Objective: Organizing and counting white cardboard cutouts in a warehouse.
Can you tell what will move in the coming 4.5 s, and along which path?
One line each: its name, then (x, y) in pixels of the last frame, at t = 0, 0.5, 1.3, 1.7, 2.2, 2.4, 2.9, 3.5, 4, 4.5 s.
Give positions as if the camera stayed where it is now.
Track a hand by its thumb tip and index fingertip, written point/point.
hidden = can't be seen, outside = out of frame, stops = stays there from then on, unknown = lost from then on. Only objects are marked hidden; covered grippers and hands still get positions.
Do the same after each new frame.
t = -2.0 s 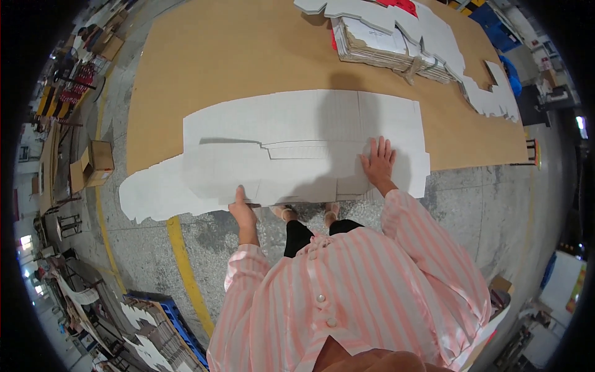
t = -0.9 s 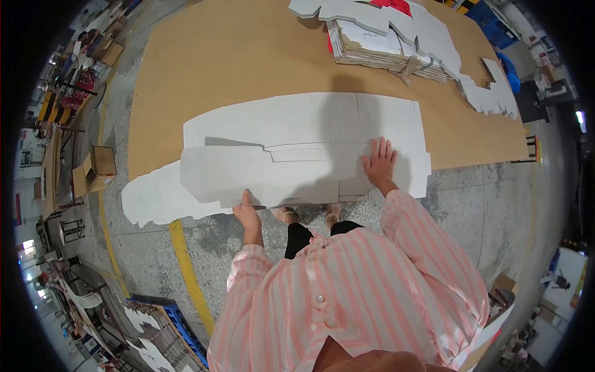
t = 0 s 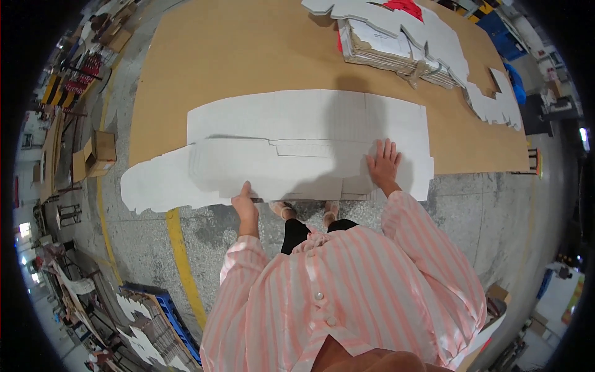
stack of white cardboard cutouts: (296, 151) (280, 151) (276, 154) (297, 152) (303, 149) (306, 149) (305, 149) (318, 154) (310, 149) (289, 149)
left hand: (249, 183)/(251, 184) (254, 182)/(258, 187) (233, 166)/(232, 165) (241, 172)/(240, 181) (241, 172)/(239, 179) (232, 168)/(240, 174) (229, 170)/(224, 169) (310, 99)/(318, 90) (334, 88)/(340, 89) (251, 133)/(255, 135)
right hand: (369, 157)/(382, 142) (378, 157)/(388, 141) (377, 158)/(388, 142) (373, 159)/(384, 143) (374, 160)/(388, 144) (374, 159)/(388, 144) (373, 159)/(386, 143) (401, 202)/(406, 205) (383, 207)/(373, 194) (308, 207)/(301, 199)

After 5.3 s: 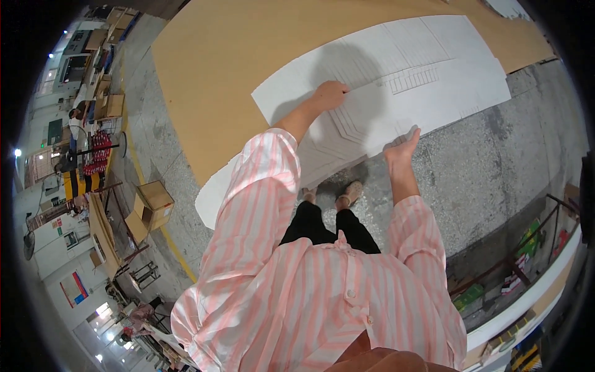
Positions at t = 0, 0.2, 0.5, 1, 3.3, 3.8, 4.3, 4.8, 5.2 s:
stack of white cardboard cutouts: (363, 100) (359, 102) (351, 109) (344, 112) (319, 129) (310, 135) (299, 138) stops
left hand: (339, 95)/(345, 94) (316, 98)/(322, 97) (319, 110)/(323, 110) (298, 120)/(302, 121) (268, 143)/(274, 141) (244, 156)/(250, 153) (235, 162)/(241, 156) (246, 160)/(252, 158) (225, 172)/(231, 169)
right hand: (419, 129)/(403, 122) (409, 140)/(393, 132) (406, 141)/(394, 131) (388, 153)/(373, 142) (364, 160)/(359, 155) (300, 203)/(309, 202) (295, 215)/(303, 212) (287, 217)/(294, 212) (277, 225)/(281, 219)

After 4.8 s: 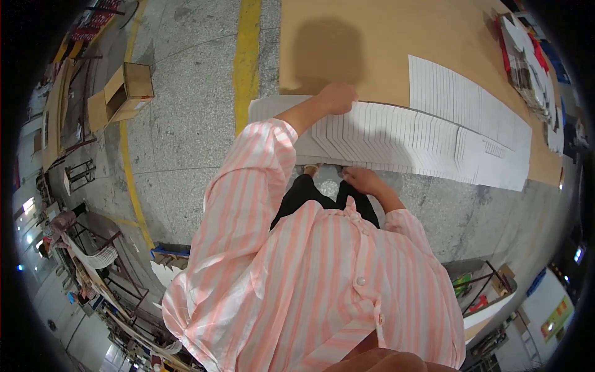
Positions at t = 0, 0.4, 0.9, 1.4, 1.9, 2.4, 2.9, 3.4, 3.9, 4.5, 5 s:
stack of white cardboard cutouts: (414, 126) (413, 126) (411, 125) (404, 124) (406, 125) (408, 126) (408, 127) (414, 127) (443, 133) (430, 127) (426, 123)
left hand: (345, 101)/(349, 103) (306, 94)/(313, 95) (311, 96)/(316, 96) (247, 122)/(252, 117) (253, 128)/(261, 124) (249, 128)/(249, 125) (316, 132)/(314, 130) (328, 137)/(337, 139) (347, 152)/(354, 142) (361, 147)/(358, 145) (361, 146)/(358, 145)
right hand: (345, 179)/(348, 177) (332, 183)/(333, 177) (316, 185)/(320, 180) (330, 186)/(330, 180) (328, 188)/(328, 180) (333, 190)/(332, 182) (338, 189)/(340, 180) (378, 191)/(375, 180) (428, 188)/(424, 181) (473, 149)/(483, 145) (473, 148)/(483, 144)

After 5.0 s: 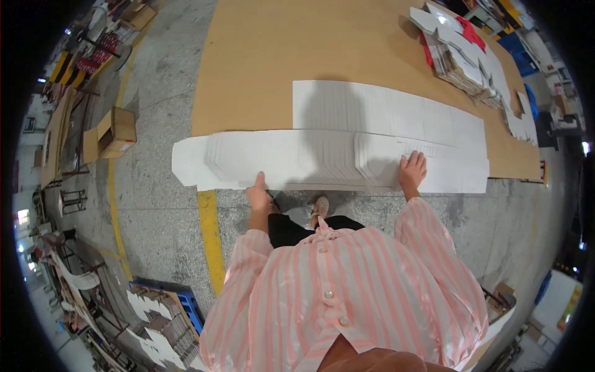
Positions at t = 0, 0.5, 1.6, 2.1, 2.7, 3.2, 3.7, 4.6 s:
stack of white cardboard cutouts: (339, 144) (354, 144) (304, 146) (277, 145) (303, 145) (306, 145) (320, 136) (320, 136)
left hand: (261, 172)/(263, 174) (260, 182)/(267, 182) (219, 186)/(218, 185) (188, 189)/(192, 185) (210, 185)/(216, 182) (204, 184)/(211, 180) (236, 196)/(243, 195) (434, 187)/(429, 186)
right hand: (403, 158)/(416, 152) (431, 174)/(442, 181) (400, 178)/(395, 176) (362, 179)/(357, 176) (363, 183)/(362, 181) (355, 182)/(359, 181) (359, 197)/(354, 195) (433, 238)/(428, 234)

